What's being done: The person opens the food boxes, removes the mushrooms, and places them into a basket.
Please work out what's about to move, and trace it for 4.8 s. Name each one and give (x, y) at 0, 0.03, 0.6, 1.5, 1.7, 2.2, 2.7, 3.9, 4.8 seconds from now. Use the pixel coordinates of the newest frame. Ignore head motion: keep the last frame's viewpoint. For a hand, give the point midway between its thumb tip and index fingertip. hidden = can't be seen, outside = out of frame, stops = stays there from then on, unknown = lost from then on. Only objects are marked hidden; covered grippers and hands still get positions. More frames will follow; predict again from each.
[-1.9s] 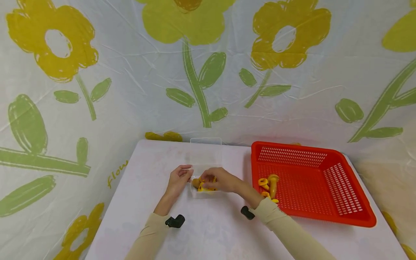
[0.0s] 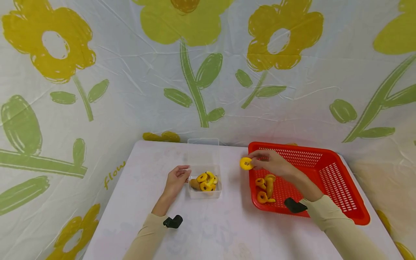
yellow ring-capped mushroom: (246, 163) (248, 163) (261, 160) (259, 172) stops
right hand: (255, 161) (257, 161) (272, 159) (269, 170) (268, 171) (267, 163) (252, 159) (213, 179) (212, 180)

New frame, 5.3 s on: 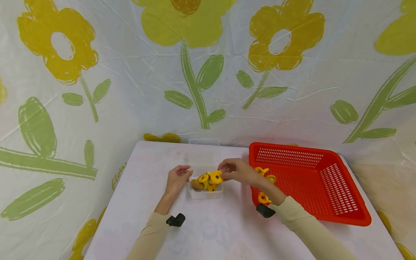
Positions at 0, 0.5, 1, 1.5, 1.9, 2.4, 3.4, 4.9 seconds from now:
yellow ring-capped mushroom: (216, 177) (235, 167) (258, 164) (277, 167) (282, 176) (286, 178) (281, 187) (281, 187)
right hand: (227, 174) (245, 166) (269, 164) (287, 168) (292, 176) (296, 179) (283, 174) (229, 164)

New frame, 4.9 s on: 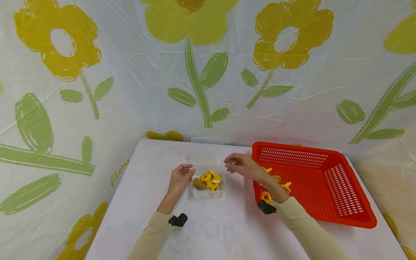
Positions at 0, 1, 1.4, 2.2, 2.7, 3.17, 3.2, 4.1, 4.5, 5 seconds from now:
yellow long-stemmed mushroom: (206, 177) (207, 178) (206, 181) (219, 171) (244, 161) (263, 159) (264, 159) (275, 166) (275, 169) (274, 170)
right hand: (233, 165) (211, 179) (212, 177) (232, 167) (256, 159) (275, 158) (276, 158) (288, 166) stops

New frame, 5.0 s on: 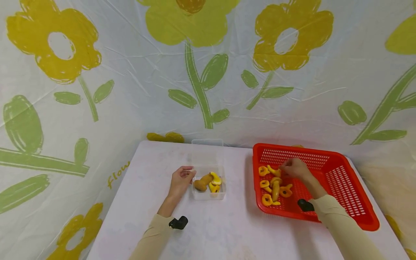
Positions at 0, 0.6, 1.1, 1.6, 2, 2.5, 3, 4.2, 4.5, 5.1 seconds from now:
large brown mushroom: (203, 183) (203, 183) (203, 183) (203, 183) (203, 183) (203, 183) (199, 184) (202, 180) (206, 176) (227, 167)
right hand: (289, 170) (276, 163) (257, 162) (234, 166) (218, 173) (208, 181) (205, 184) (211, 179) (217, 174) (238, 165)

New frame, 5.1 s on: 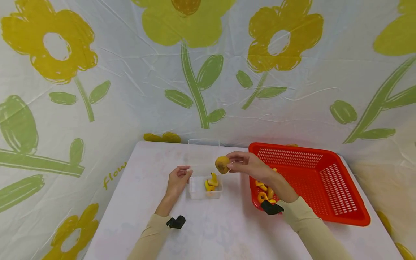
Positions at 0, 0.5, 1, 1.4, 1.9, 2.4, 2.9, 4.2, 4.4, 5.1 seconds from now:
large brown mushroom: (223, 165) (247, 159) (266, 159) (277, 162) (284, 173) (283, 177) stops
right hand: (234, 163) (258, 158) (276, 159) (287, 162) (292, 173) (291, 175) (285, 169) (242, 165) (234, 166) (217, 171)

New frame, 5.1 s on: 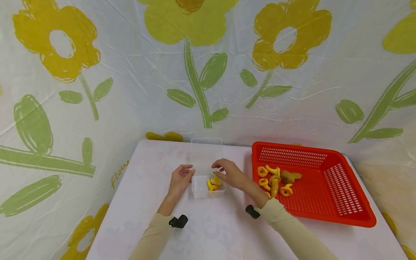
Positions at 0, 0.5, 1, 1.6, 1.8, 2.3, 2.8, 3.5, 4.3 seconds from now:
yellow trumpet-shaped mushroom: (216, 180) (215, 181) (212, 180) (218, 174) (226, 170) (249, 166) (269, 167) (282, 192) (282, 203)
right hand: (220, 171) (218, 178) (214, 177) (225, 166) (234, 162) (257, 158) (277, 159) (283, 184) (281, 190)

